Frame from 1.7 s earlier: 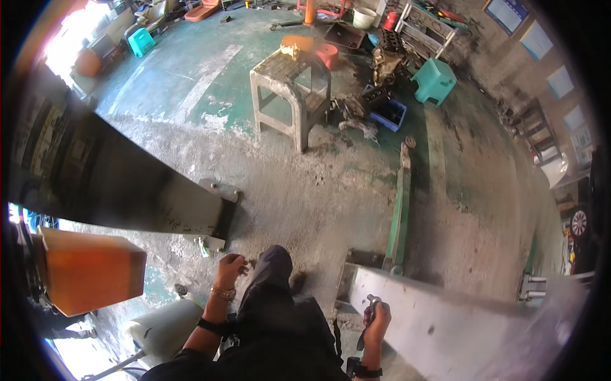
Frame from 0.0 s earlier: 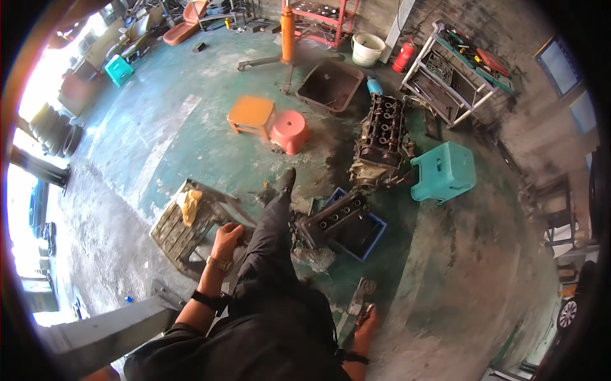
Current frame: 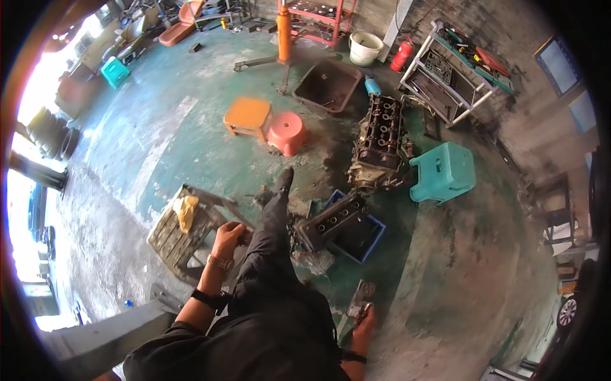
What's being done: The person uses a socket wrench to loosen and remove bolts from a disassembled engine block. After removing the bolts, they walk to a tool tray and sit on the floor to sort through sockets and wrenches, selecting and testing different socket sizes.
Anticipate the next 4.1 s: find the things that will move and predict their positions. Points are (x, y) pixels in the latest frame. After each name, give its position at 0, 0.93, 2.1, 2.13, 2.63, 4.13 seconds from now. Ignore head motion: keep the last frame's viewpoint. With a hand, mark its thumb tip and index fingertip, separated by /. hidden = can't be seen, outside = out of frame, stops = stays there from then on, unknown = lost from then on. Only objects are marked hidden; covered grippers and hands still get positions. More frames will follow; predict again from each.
ratchet wrench with black handle: (362, 315) (399, 178) (406, 164) (405, 163) (394, 165) (382, 141)
chrome socket: hidden (404, 165) (401, 162) (401, 161) (400, 159) (392, 137)
left hand: (240, 227)/(244, 229) (252, 120)/(251, 126) (283, 114)/(282, 121) (284, 114)/(282, 121) (284, 115)/(282, 124) (298, 114)/(300, 118)
right hand: (374, 307)/(367, 309) (411, 167)/(405, 167) (406, 158)/(404, 165) (406, 157)/(404, 164) (408, 156)/(402, 161) (396, 138)/(389, 136)

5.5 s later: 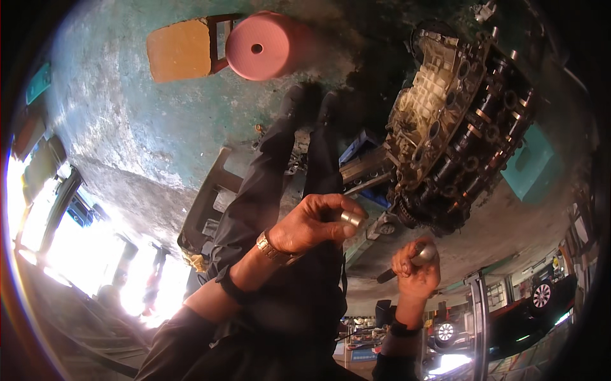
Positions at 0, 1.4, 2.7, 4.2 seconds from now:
ratchet wrench with black handle: (409, 264) (386, 261) (441, 258) (463, 234)
chrome socket: (350, 219) (372, 250) (458, 232) (467, 211)
left hand: (354, 235)/(363, 218) (362, 257)/(370, 244) (350, 225)/(347, 200) (341, 203)/(338, 192)
right hand: (437, 261)/(413, 251) (403, 257)/(379, 251) (470, 246)/(456, 236) (476, 221)/(466, 216)

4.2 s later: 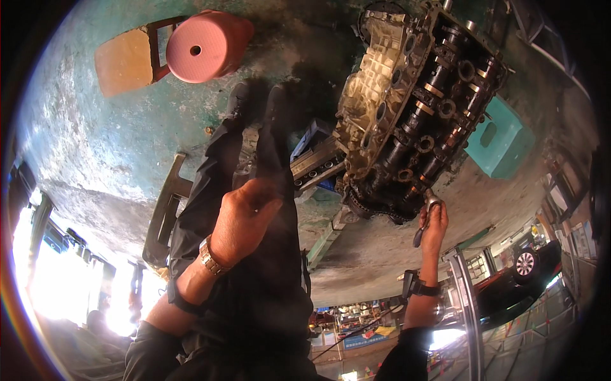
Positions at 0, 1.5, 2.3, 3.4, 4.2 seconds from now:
ratchet wrench with black handle: (427, 218) (440, 214) (437, 219) (420, 235) (437, 208)
chrome socket: (429, 194) (436, 204) (436, 207) (437, 212) (444, 187)
left hand: (278, 203)/(275, 191) (287, 178)/(284, 165) (278, 176)/(279, 162) (277, 169)/(274, 158) (282, 178)/(284, 164)
right hand: (439, 204)/(429, 199) (437, 214)/(442, 195) (442, 215)/(436, 207) (456, 216)/(435, 210) (443, 184)/(443, 189)

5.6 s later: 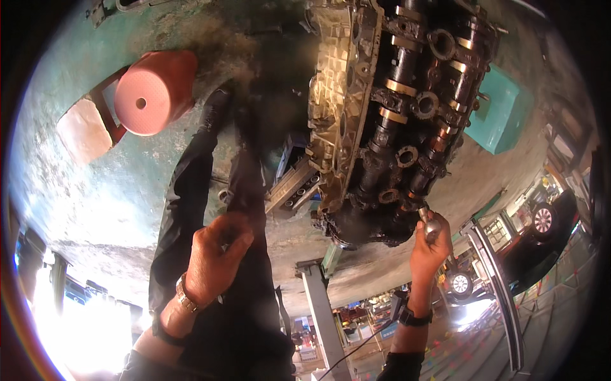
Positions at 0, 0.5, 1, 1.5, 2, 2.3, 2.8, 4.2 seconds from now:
ratchet wrench with black handle: (431, 231) (432, 226) (435, 224) (410, 270) (385, 275) (381, 275) (413, 265) (438, 223)
chrome socket: hidden hidden hidden hidden hidden hidden (418, 244) (424, 209)
chrome socket: (424, 213) (425, 209) (424, 209) (403, 251) (370, 271) hidden hidden hidden
left hand: (248, 239)/(245, 226) (253, 236)/(250, 221) (252, 234)/(248, 218) (333, 272)/(332, 253) (364, 281)/(370, 265) (352, 284)/(358, 270) (324, 266)/(320, 246) (293, 241)/(290, 229)
right hand: (422, 224)/(430, 216) (424, 217)/(433, 210) (423, 215)/(431, 214) (408, 260)/(412, 247) (372, 274)/(382, 260) (355, 280)/(364, 268) (423, 254)/(420, 239) (424, 215)/(430, 220)

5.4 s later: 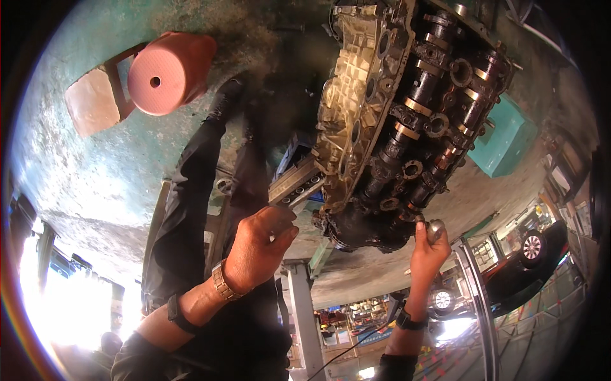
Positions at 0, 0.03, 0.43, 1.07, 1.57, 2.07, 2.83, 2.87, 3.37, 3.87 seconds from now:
ratchet wrench with black handle: (434, 233) (434, 233) (429, 252) (289, 335) (263, 346) (268, 375) (263, 363) (260, 360) (142, 276) (159, 266)
chrome socket: (420, 219) (420, 219) (418, 239) hidden hidden hidden hidden hidden (333, 351) (296, 355)
left hand: (294, 230)/(290, 224) (294, 229)/(290, 223) (274, 238)/(277, 224) (194, 255)/(199, 244) (275, 333)/(282, 326) (257, 360)/(266, 359) (282, 373)/(288, 366) (285, 371)/(292, 364) (328, 355)/(334, 347) (298, 356)/(301, 353)
right hand: (419, 225)/(424, 230) (419, 225)/(423, 230) (415, 246)/(419, 252) (285, 331)/(287, 331) (263, 347)/(263, 344) (269, 379)/(267, 374) (262, 365)/(257, 361) (261, 361)/(256, 358) (140, 273)/(135, 271) (159, 263)/(154, 259)

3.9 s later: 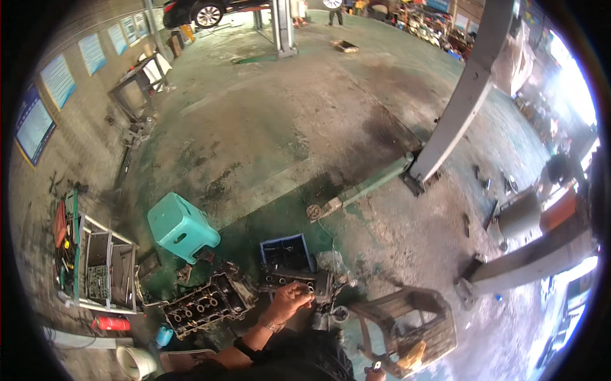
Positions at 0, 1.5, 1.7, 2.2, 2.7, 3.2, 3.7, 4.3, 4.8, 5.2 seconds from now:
ratchet wrench with black handle: (376, 367) hidden hidden (466, 293) (461, 284) (466, 258) (493, 243) (502, 217) (506, 199) (509, 189)
chrome socket: (310, 296) (438, 176) (449, 171) (472, 168) (486, 161) (486, 149) (488, 137) (489, 127) (490, 121) (494, 116)
left hand: (308, 296)/(310, 290) (444, 179)/(443, 179) (454, 174)/(452, 175) (475, 170)/(473, 169) (488, 162)/(487, 162) (488, 151)/(487, 151) (490, 139)/(489, 139) (493, 137)/(491, 137) (491, 122)/(490, 122) (495, 117)/(494, 117)
right hand: (363, 370)/(371, 370) (420, 278)/(420, 284) (429, 275)/(430, 281) (461, 289)/(461, 292) (457, 278)/(456, 282) (461, 252)/(461, 256) (490, 239)/(489, 244) (499, 208)/(500, 210) (504, 196)/(505, 201) (507, 185)/(507, 191)

